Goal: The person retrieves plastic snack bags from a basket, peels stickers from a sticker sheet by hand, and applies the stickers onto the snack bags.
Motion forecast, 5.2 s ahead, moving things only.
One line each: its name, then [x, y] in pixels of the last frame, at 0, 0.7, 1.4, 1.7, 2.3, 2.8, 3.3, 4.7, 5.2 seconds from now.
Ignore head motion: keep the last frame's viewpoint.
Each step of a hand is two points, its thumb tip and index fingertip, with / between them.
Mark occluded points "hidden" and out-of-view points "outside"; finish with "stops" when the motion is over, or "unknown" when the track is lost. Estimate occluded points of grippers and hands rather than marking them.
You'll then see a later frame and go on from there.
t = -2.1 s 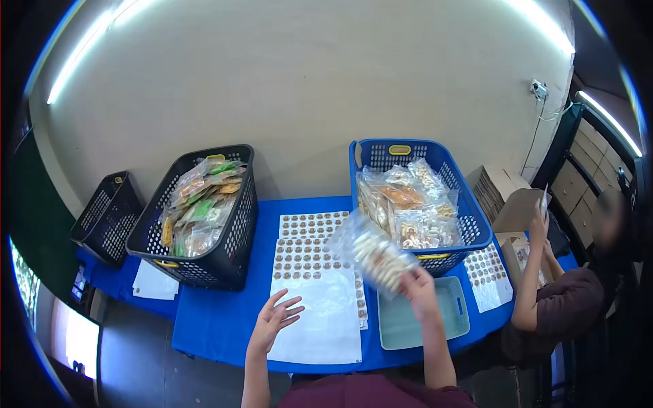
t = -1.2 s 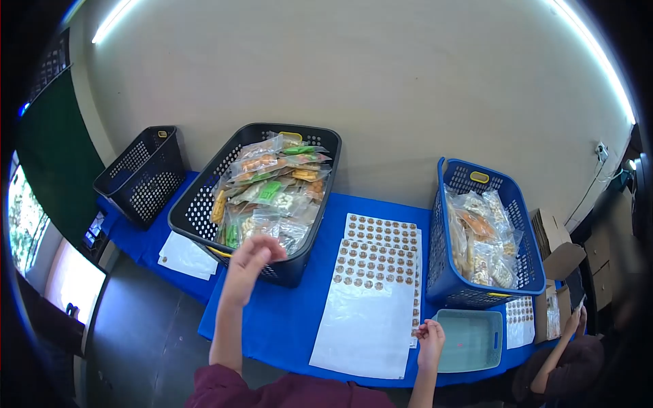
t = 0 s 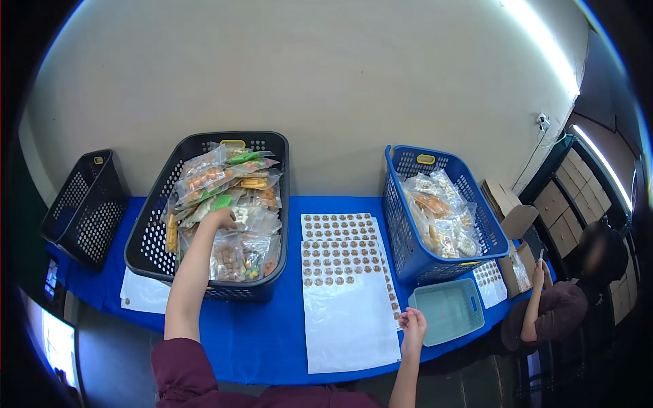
clear bag of brown square snacks: [228, 253] [259, 170] [352, 333] [307, 328] [189, 351] [208, 340] [212, 339] [475, 299] [484, 301]
round brown logo sticker: [350, 279] [350, 279] [350, 279] [350, 279] [350, 279] [350, 279] [346, 290] [459, 307] [461, 310]
left hand: [236, 230]/[235, 222] [223, 167]/[222, 167] [304, 292]/[315, 287] [308, 348]/[302, 329] [186, 358]/[189, 344] [200, 349]/[203, 336] [203, 350]/[206, 337] [445, 312]/[443, 306] [443, 313]/[444, 311]
right hand: [410, 312]/[407, 310] [386, 332]/[383, 330] [375, 339]/[365, 336] [318, 363]/[311, 359] [349, 287]/[353, 279] [347, 288]/[353, 278] [344, 298]/[345, 293] [462, 308]/[460, 304] [464, 309]/[466, 301]

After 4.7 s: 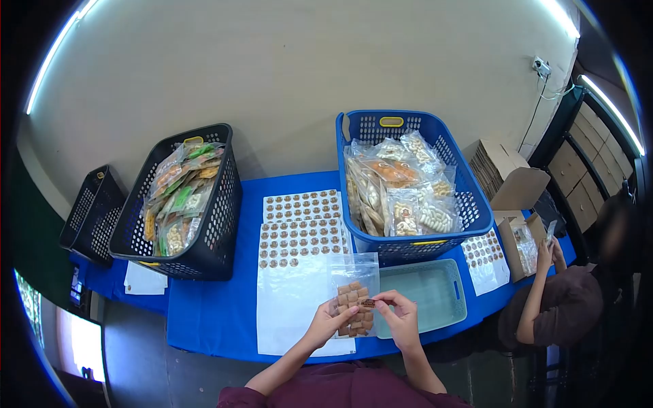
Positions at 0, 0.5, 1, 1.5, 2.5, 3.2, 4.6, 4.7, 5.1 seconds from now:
clear bag of brown square snacks: [354, 299] [372, 303] [369, 306] [379, 311] [385, 320] [325, 328] [284, 351] [281, 351] [287, 347]
round brown logo sticker: [367, 303] [378, 307] [373, 309] [382, 313] [389, 323] [325, 340] [264, 364] [261, 364] [268, 358]
left hand: [354, 306]/[360, 298] [360, 306]/[370, 303] [368, 315]/[370, 304] [375, 321]/[378, 312] [379, 325]/[379, 314] [325, 333]/[329, 324] [272, 357]/[281, 351] [271, 357]/[281, 350] [281, 351]/[287, 344]
right hand: [377, 304]/[375, 299] [384, 307]/[389, 296] [377, 311]/[386, 302] [380, 311]/[389, 298] [387, 318]/[385, 312] [327, 344]/[328, 334] [289, 357]/[286, 350] [289, 356]/[283, 350] [288, 349]/[290, 344]

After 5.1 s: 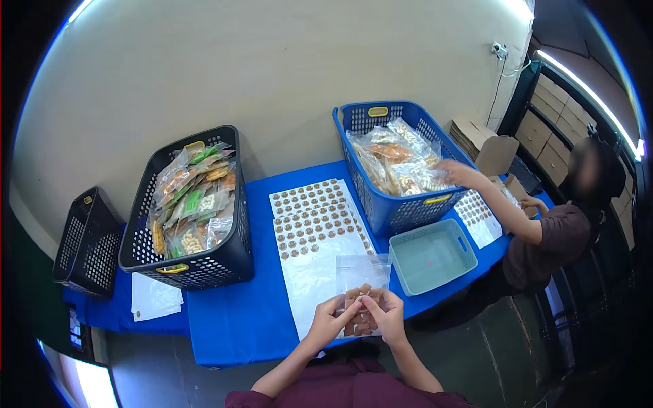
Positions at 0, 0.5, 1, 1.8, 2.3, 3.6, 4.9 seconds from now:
clear bag of brown square snacks: [361, 300] [381, 274] [418, 266] [431, 273] [402, 278] [439, 267] [499, 234]
round brown logo sticker: [361, 303] [382, 277] [418, 270] hidden hidden hidden hidden
left hand: [357, 306]/[357, 301] [378, 285]/[377, 284] [420, 278]/[416, 274] [437, 263]/[435, 264] [398, 263]/[397, 267] [435, 250]/[436, 251] [426, 240]/[438, 240]
right hand: [366, 298]/[364, 295] [392, 278]/[393, 266] [426, 265]/[421, 259] [444, 263]/[442, 260] [422, 283]/[425, 284] [446, 255]/[448, 255] [503, 251]/[496, 245]

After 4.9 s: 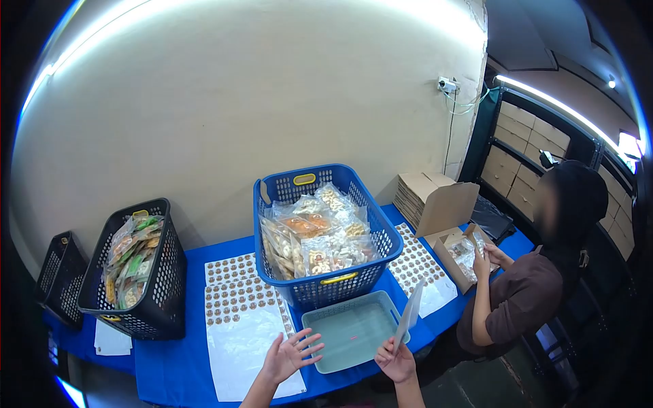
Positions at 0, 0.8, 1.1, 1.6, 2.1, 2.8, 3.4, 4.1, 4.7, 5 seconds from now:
clear bag of brown square snacks: [407, 319] [348, 338] [305, 296] [315, 249] stops
round brown logo sticker: hidden [352, 341] [305, 296] [316, 246] stops
clear bag of white oblong snacks: [145, 267] [145, 267] [145, 267] [145, 267] [145, 267] [145, 267] [145, 270] [138, 303] [159, 350] [125, 350]
left hand: [282, 332]/[311, 331] [355, 359]/[355, 351] [319, 316]/[313, 300] [281, 281]/[262, 260] [142, 331]/[137, 322] [85, 311]/[86, 308] [146, 292]/[146, 276] [121, 296]/[119, 287] [152, 353]/[155, 343] [123, 353]/[122, 347]
right hand: [405, 343]/[392, 337] [365, 362]/[363, 349] [437, 347]/[435, 341] [418, 352]/[420, 343] [342, 323]/[367, 303] [209, 352]/[206, 344] [229, 372]/[230, 365] [204, 376]/[206, 367] [172, 371]/[176, 369] [223, 338]/[232, 325]

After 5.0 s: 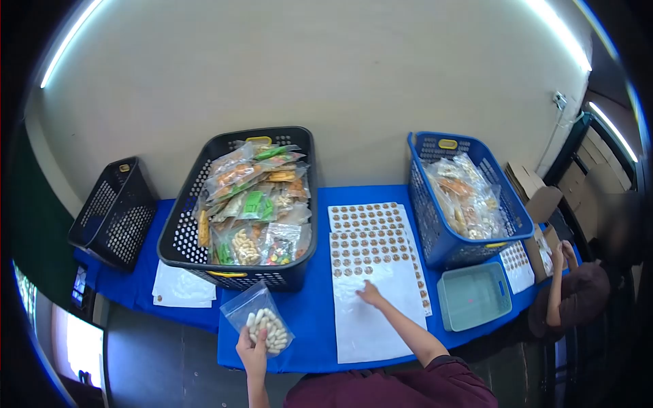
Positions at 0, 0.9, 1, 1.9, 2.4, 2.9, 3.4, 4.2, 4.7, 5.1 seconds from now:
clear bag of white oblong snacks: [261, 322] [283, 324] [295, 325] [426, 303] [476, 296] [495, 295] [504, 293] [504, 290] [501, 295] [490, 303]
round brown logo sticker: [368, 270] [364, 281] [377, 283] [468, 308] [485, 298] [503, 296] [511, 293] [511, 290] [507, 296] [496, 304]
left hand: [263, 329]/[255, 318] [285, 329]/[279, 320] [297, 330]/[292, 322] [430, 311]/[422, 293] [473, 299]/[468, 288] [498, 302]/[490, 290] [503, 301]/[496, 290] [505, 289]/[498, 279] [502, 296]/[495, 289] [487, 306]/[480, 298]
right hand: [354, 292]/[363, 278] [367, 292]/[366, 282] [376, 288]/[378, 282] [470, 309]/[471, 303] [488, 299]/[490, 286] [504, 297]/[509, 285] [518, 288]/[519, 280] [510, 294]/[508, 284] [509, 292]/[504, 293] [500, 299]/[495, 297]

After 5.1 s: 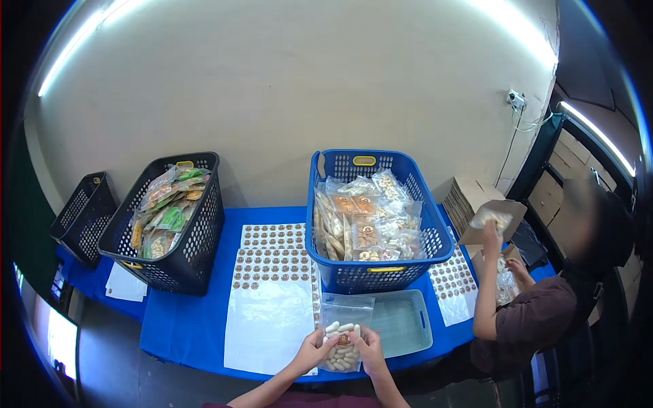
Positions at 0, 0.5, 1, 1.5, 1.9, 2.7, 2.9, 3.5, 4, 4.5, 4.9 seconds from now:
clear bag of white oblong snacks: [344, 337] [346, 340] [362, 341] [378, 339] [366, 334] [354, 342] [358, 344] [349, 337] [328, 339] [306, 328] [322, 356]
round brown logo sticker: [344, 340] [346, 342] [361, 343] [377, 340] [366, 334] [352, 343] [356, 345] [339, 341] hidden hidden hidden
left hand: [337, 339]/[338, 328] [344, 349]/[343, 334] [356, 337]/[359, 331] [373, 345]/[374, 326] [360, 338]/[361, 323] [350, 340]/[351, 331] [352, 340]/[356, 334] [340, 321]/[343, 323] [331, 320]/[331, 326] [299, 299]/[302, 310] [346, 344]/[348, 348]
right hand: [350, 334]/[346, 330] [352, 331]/[347, 334] [367, 340]/[363, 337] [381, 337]/[384, 330] [366, 339]/[371, 327] [358, 342]/[358, 334] [362, 342]/[361, 336] [364, 349]/[375, 333] [344, 348]/[352, 351] [355, 351]/[355, 348] [342, 364]/[340, 349]

